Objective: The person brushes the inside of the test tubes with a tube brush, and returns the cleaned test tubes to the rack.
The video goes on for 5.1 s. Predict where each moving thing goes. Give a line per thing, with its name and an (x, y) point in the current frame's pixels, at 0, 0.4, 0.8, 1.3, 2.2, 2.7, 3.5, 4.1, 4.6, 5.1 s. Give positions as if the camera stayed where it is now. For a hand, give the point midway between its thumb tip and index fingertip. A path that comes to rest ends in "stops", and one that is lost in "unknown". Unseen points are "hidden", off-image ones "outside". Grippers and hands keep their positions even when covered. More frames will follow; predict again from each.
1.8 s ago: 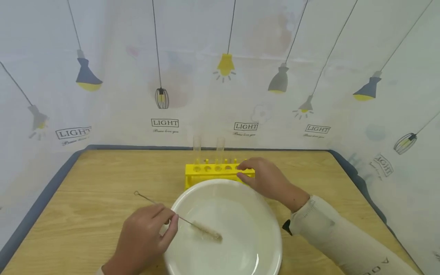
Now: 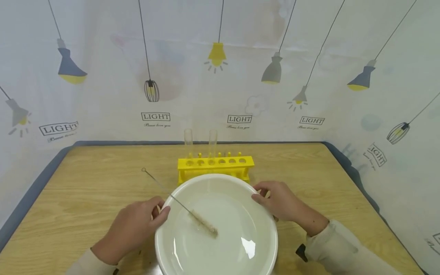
clear glass test tube: (212, 150) (212, 150) (212, 150) (213, 151) (243, 136) (255, 177) (253, 200) (257, 198) (259, 197) (262, 201)
left hand: (171, 206) (171, 208) (171, 208) (172, 207) (170, 187) (167, 189) (165, 198) (163, 207) (160, 212) (157, 209)
right hand: (249, 192) (235, 161) (218, 152) (212, 151) (239, 137) (250, 174) (238, 201) (241, 196) (244, 194) (252, 197)

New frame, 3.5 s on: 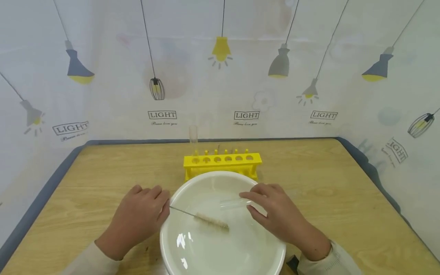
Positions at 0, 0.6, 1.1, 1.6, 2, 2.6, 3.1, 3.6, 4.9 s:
wire test tube brush: (186, 212) (184, 212) (184, 210) (184, 205) (180, 201) (181, 201) (183, 201) (189, 202) (181, 194)
clear glass test tube: (259, 199) (263, 197) (266, 196) (269, 200) stops
left hand: (169, 196) (168, 205) (165, 210) (162, 207) (158, 203) (161, 199) (162, 199) (169, 201) (133, 188)
right hand: (244, 199) (247, 194) (250, 192) (258, 195) (258, 198) (255, 198) stops

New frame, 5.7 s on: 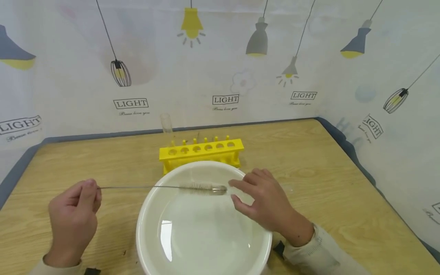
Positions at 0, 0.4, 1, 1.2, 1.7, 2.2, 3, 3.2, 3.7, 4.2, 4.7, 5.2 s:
wire test tube brush: (160, 186) (163, 187) (171, 186) (176, 188) (184, 189) (190, 193) (208, 200) (210, 203) (213, 214) (217, 216) (219, 212) (216, 210)
clear glass test tube: (252, 190) (252, 188) (256, 186) (257, 186) (256, 188) (255, 193) (255, 199) (255, 200) (254, 211) (251, 212) (249, 207) (248, 206)
left hand: (103, 188) (106, 185) (118, 189) (121, 190) (129, 194) (135, 196) (155, 207) (156, 210) (157, 220) (165, 223) (167, 225) (162, 220)
right hand: (231, 188) (227, 186) (231, 183) (232, 184) (231, 185) (229, 191) (229, 198) (229, 199) (228, 211) (222, 213) (220, 208) (219, 206)

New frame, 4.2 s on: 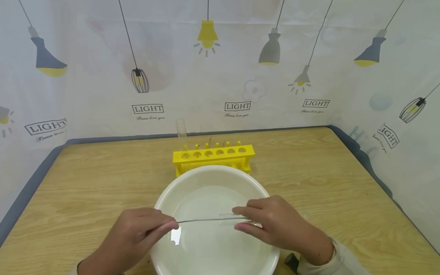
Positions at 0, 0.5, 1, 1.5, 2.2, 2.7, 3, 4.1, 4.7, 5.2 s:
wire test tube brush: (229, 218) (231, 215) (227, 213) (225, 210) (229, 214) (232, 216) (234, 220) (231, 222) (227, 218) (224, 216)
clear glass test tube: (262, 217) (260, 211) (259, 210) (259, 208) (258, 209) (256, 212) (255, 216) (259, 220) (261, 218) (263, 215)
left hand: (179, 223) (181, 225) (175, 221) (173, 218) (179, 226) (186, 228) (188, 230) (180, 225) (176, 220) (172, 218)
right hand: (234, 216) (231, 211) (231, 209) (232, 206) (230, 208) (226, 214) (225, 214) (232, 215) (235, 212) (236, 211)

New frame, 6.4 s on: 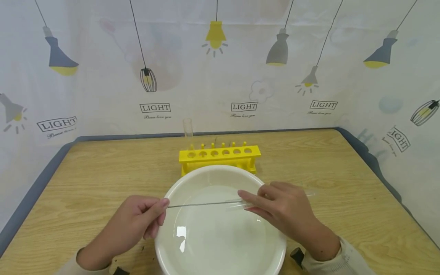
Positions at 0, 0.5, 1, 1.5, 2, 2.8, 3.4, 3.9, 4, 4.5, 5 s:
wire test tube brush: (220, 202) (214, 199) (212, 199) (210, 198) (214, 200) (229, 215) (235, 216) (239, 217) (239, 217) (236, 215) (235, 212)
clear glass test tube: (270, 199) (270, 198) (269, 199) (271, 202) (271, 204) (264, 216) (264, 214) (263, 215) (263, 215) (261, 211) (259, 209)
left hand: (168, 210) (163, 204) (161, 201) (160, 199) (163, 203) (178, 217) (184, 226) (187, 229) (188, 230) (184, 229) (179, 226)
right hand: (242, 198) (244, 194) (243, 195) (247, 196) (247, 199) (237, 213) (235, 214) (233, 214) (233, 214) (233, 211) (235, 206)

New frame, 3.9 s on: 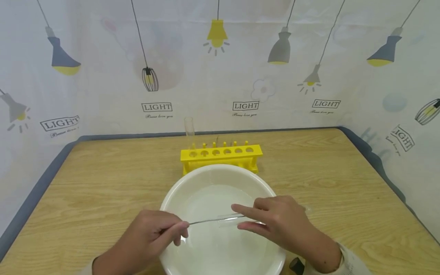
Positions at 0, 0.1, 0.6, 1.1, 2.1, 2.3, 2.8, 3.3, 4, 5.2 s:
wire test tube brush: (240, 217) (241, 217) (238, 214) (236, 212) (233, 215) (231, 216) (229, 210) (225, 207) (217, 205) (207, 206)
clear glass test tube: (265, 215) (264, 214) (262, 211) (261, 209) (262, 214) (263, 216) (263, 210) (265, 205) (264, 204) (265, 211)
left hand: (188, 228) (189, 230) (186, 228) (181, 225) (181, 219) (179, 218) (173, 220) (167, 214) (163, 208) (155, 207)
right hand: (235, 214) (234, 214) (235, 211) (236, 206) (239, 209) (240, 212) (239, 206) (240, 202) (241, 200) (242, 207)

